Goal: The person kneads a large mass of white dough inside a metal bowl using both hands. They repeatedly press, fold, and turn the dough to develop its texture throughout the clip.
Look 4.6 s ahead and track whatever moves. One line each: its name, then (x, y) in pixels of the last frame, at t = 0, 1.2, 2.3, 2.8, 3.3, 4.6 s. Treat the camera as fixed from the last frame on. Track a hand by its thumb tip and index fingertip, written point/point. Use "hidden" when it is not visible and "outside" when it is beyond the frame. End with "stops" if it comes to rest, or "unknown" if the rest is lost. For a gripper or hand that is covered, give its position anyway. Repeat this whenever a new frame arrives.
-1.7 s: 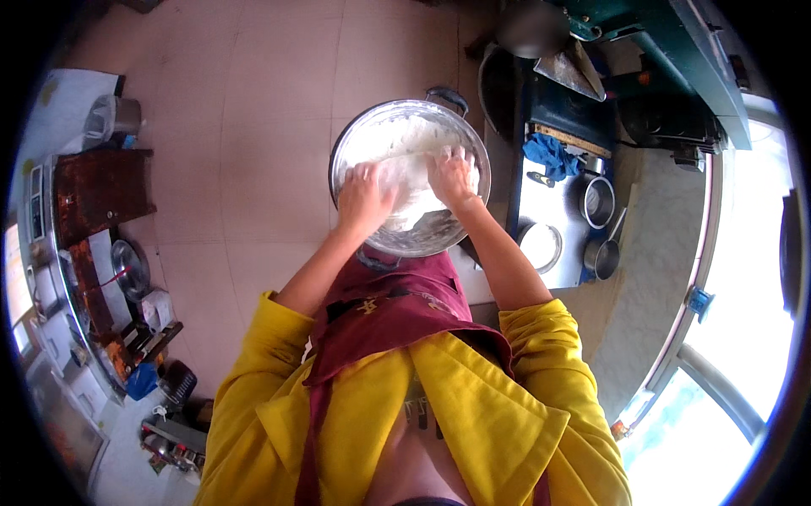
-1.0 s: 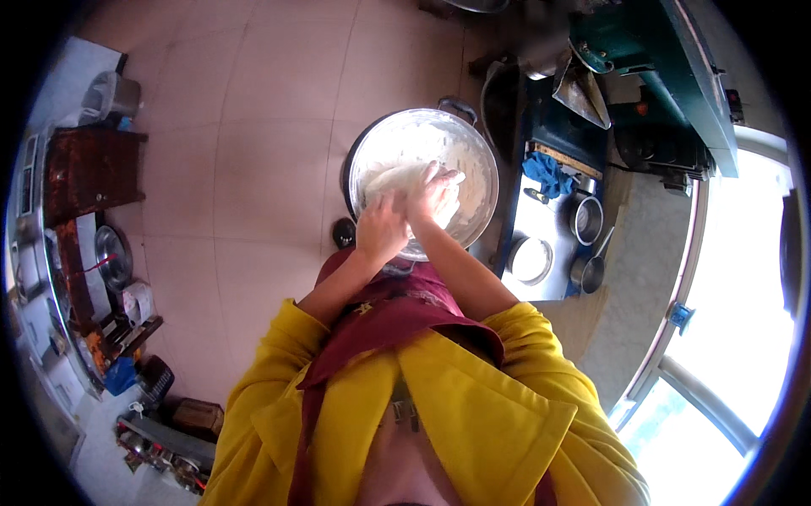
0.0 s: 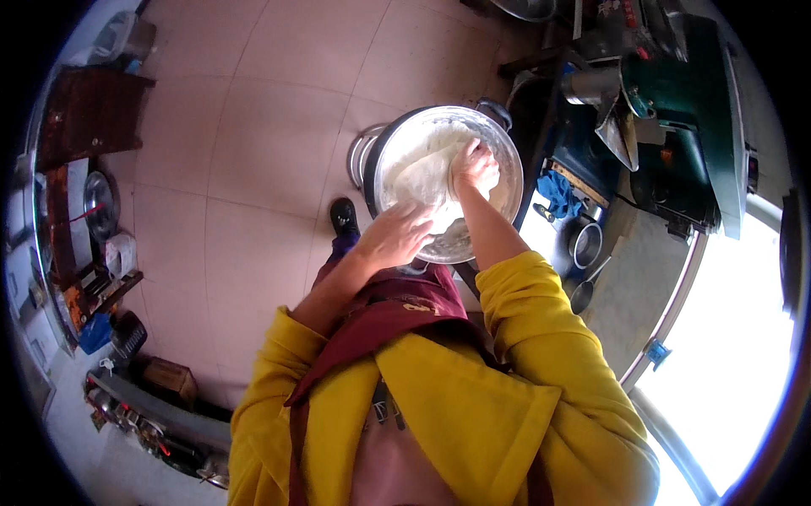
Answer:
white dough: (427, 183) (432, 192) (437, 206) (439, 183) (433, 191) (437, 179)
left hand: (426, 243)/(430, 219) (410, 267)/(403, 263) (407, 258)/(400, 253) (407, 262)/(401, 258) (410, 252)/(406, 241) (416, 247)/(410, 241)
right hand: (476, 138)/(473, 153) (443, 146)/(446, 145) (424, 187)/(428, 180) (421, 135)/(423, 140) (414, 150)/(422, 157) (423, 128)/(426, 133)

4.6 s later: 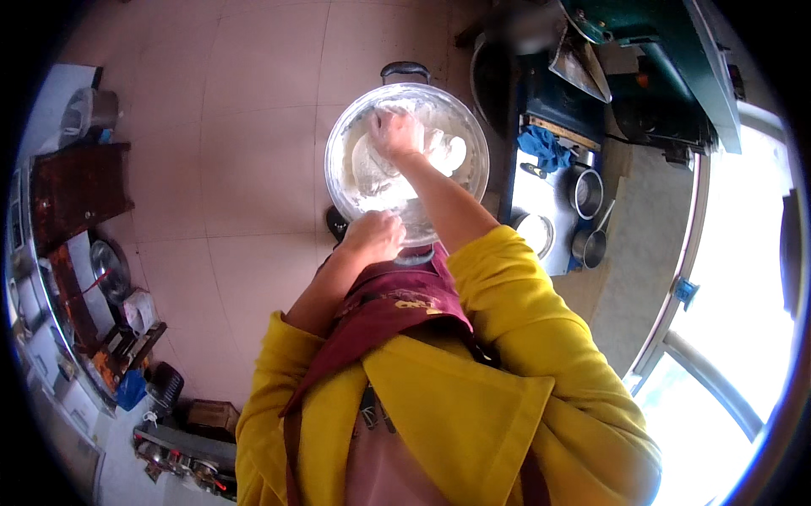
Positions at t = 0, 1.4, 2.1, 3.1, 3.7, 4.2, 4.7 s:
white dough: (403, 164) (405, 162) (406, 178) (411, 190) (410, 213) (405, 203) (410, 212)
large metal bowl: (407, 166) (410, 164) (412, 171) (414, 186) (409, 192) (405, 207) (407, 190)
left hand: (402, 236)/(395, 232) (399, 241)/(391, 232) (404, 188)/(376, 171) (397, 183)/(374, 167) (412, 195)/(413, 194) (400, 155)/(395, 168) (416, 169)/(401, 183)
right hand: (374, 119)/(380, 123) (373, 115)/(377, 115) (403, 142)/(419, 133) (400, 141)/(406, 136) (405, 201)/(414, 193) (418, 166)/(419, 174) (407, 180)/(414, 181)

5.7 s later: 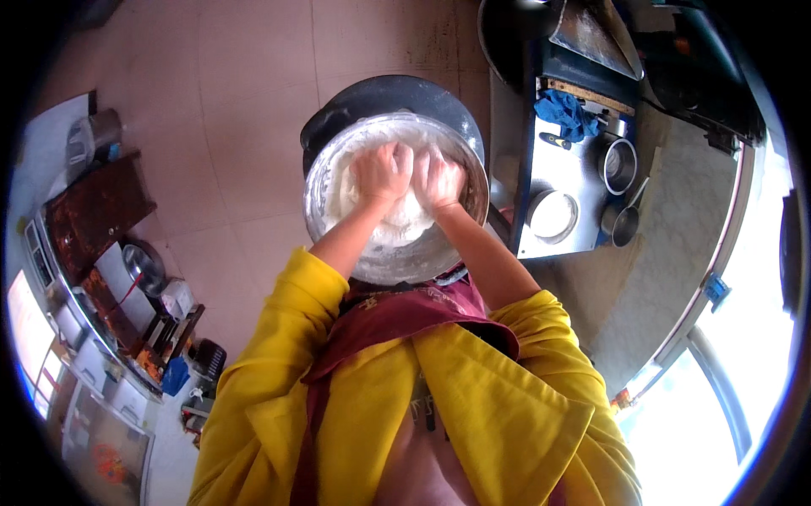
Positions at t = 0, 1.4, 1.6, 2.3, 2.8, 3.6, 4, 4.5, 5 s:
white dough: (400, 200) (399, 192) (400, 199) (397, 209) (403, 196) (400, 211) (399, 195) (390, 181) (397, 205)
large metal bowl: (395, 199) (401, 189) (399, 186) (398, 202) (399, 184) (401, 202) (402, 188) (396, 173) (397, 181)
left hand: (406, 146)/(398, 154) (388, 133)/(384, 147) (384, 139)/(379, 165) (396, 186)/(395, 183) (397, 143)/(392, 145) (394, 193)/(393, 193) (414, 140)/(403, 143) (336, 166)/(340, 160) (375, 182)/(380, 182)
right hand: (420, 155)/(422, 156) (407, 138)/(413, 149) (398, 149)/(413, 148) (407, 180)/(413, 179) (408, 144)/(416, 152) (404, 192)/(410, 191) (416, 147)/(423, 151) (410, 109)/(407, 121) (385, 192)/(385, 176)

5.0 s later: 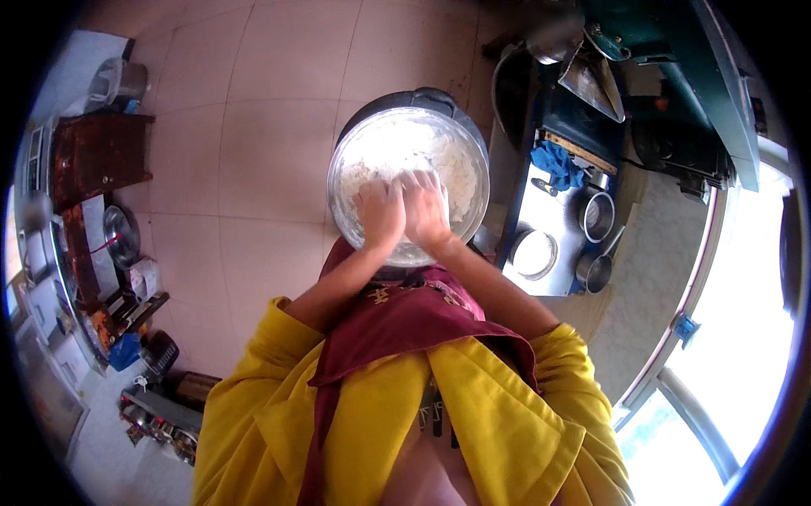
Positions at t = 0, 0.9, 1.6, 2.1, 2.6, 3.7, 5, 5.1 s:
white dough: (403, 209) (408, 183) (406, 212) (408, 202) (408, 221) (413, 195) (405, 195) (401, 195)
left hand: (389, 183)/(391, 187) (399, 123)/(396, 137) (405, 179)/(402, 185) (408, 146)/(400, 161) (415, 187)/(401, 195) (420, 152)/(410, 159) (433, 160)/(423, 161) (432, 158)/(423, 155)
right hand: (396, 194)/(398, 181) (415, 133)/(419, 139) (417, 186)/(422, 191) (423, 154)/(424, 166) (411, 195)/(420, 192) (424, 153)/(427, 167) (437, 162)/(435, 171) (438, 166)/(432, 173)

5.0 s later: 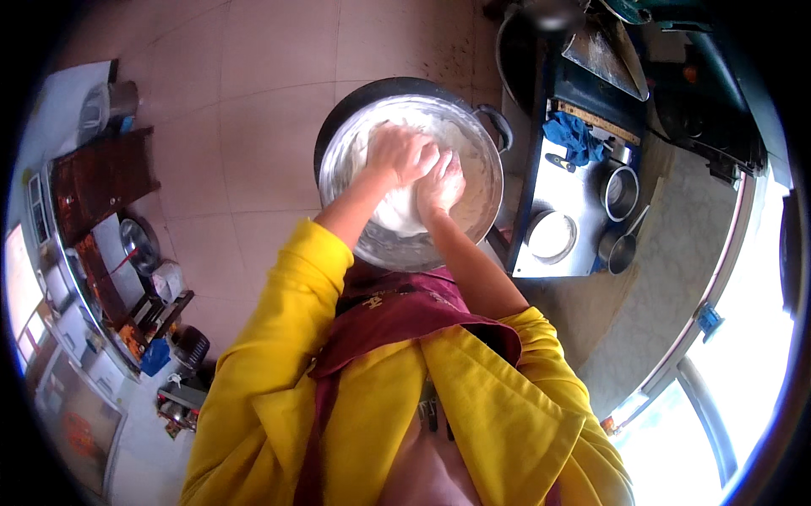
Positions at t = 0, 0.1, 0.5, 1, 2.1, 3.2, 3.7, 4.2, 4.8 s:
white dough: (405, 190) (401, 190) (395, 178) (409, 221) (406, 184) (404, 188) (407, 206) (402, 209) (407, 183)
left hand: (432, 150)/(422, 151) (430, 148)/(421, 145) (331, 156)/(357, 162) (393, 184)/(393, 177) (385, 129)/(390, 136) (393, 136)/(398, 131) (402, 168)/(397, 166) (398, 188)/(399, 182) (397, 140)/(390, 153)
right hand: (437, 151)/(437, 159) (438, 155)/(435, 162) (399, 109)/(395, 124) (395, 206)/(402, 190) (400, 132)/(412, 138) (417, 137)/(421, 146) (402, 176)/(410, 176) (411, 184)/(420, 185) (414, 126)/(420, 142)

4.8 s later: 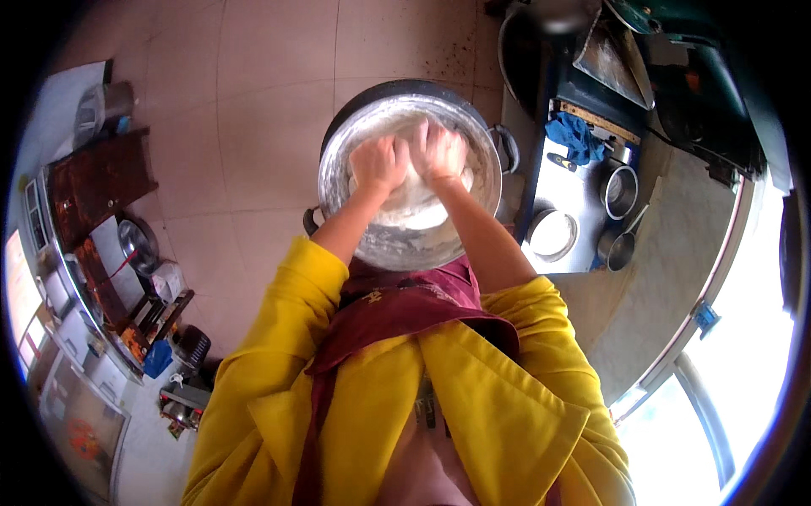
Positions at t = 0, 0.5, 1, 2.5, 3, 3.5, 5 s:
white dough: (411, 187) (416, 196) (403, 205) (405, 232) (397, 210) (404, 205) (400, 215)
large metal bowl: (409, 182) (412, 184) (408, 194) (401, 200) (400, 208) (400, 192) (401, 188)
left hand: (400, 144)/(393, 157) (409, 220)/(384, 161) (396, 207)/(368, 190) (406, 213)/(405, 200) (388, 168)/(388, 173) (389, 158)/(387, 169) (396, 185)/(390, 183)
right hand: (417, 130)/(422, 145) (432, 145)/(431, 156) (393, 178)/(401, 171) (400, 215)/(413, 193) (406, 169)/(410, 170) (400, 161)/(411, 163) (397, 190)/(405, 183)

